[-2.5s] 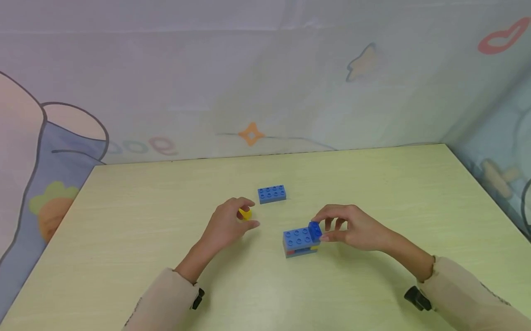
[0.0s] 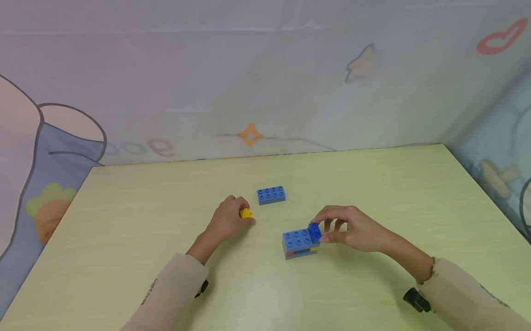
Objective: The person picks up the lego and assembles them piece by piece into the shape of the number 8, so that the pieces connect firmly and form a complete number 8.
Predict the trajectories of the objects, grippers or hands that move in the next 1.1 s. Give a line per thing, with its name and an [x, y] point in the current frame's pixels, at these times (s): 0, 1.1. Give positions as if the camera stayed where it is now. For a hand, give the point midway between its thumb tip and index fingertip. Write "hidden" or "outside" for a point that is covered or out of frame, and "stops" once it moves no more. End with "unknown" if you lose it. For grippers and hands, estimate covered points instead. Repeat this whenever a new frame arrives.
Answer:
small yellow lego brick: [246, 213] [258, 214]

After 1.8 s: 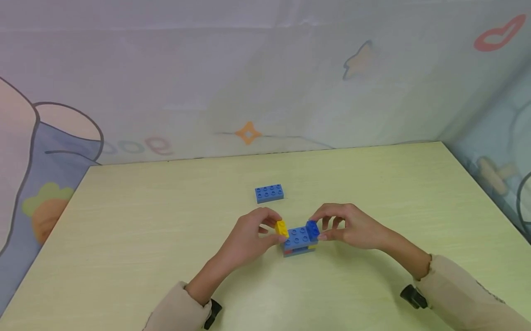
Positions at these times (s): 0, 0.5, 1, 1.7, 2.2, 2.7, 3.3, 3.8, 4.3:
left hand: [281, 225] [286, 230] [286, 231] [287, 231] [287, 231] [286, 233] [286, 232] [285, 231] [272, 216]

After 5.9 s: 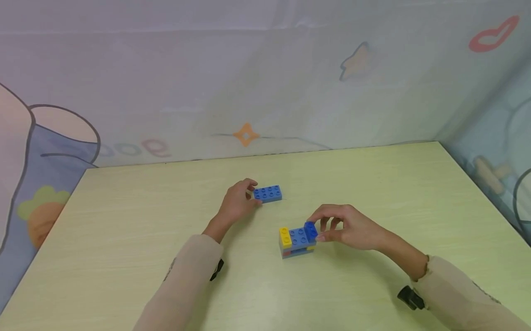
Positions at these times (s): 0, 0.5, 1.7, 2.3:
light blue eight-stud lego brick: [267, 194] [267, 194] [270, 198] [284, 208]
left hand: [258, 191] [258, 192] [260, 198] [272, 209]

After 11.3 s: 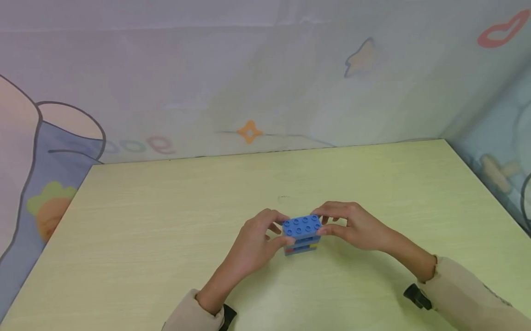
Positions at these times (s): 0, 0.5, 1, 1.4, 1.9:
small yellow lego brick: hidden hidden hidden [288, 232] [286, 211]
light blue eight-stud lego brick: [302, 227] [301, 226] [302, 226] [300, 216] [299, 198]
multicolored lego assembly: [302, 245] [302, 245] [301, 244] [300, 239] [299, 228]
left hand: [288, 227] [287, 226] [288, 224] [284, 214] [278, 201]
right hand: [310, 222] [309, 221] [310, 221] [311, 212] [311, 201]

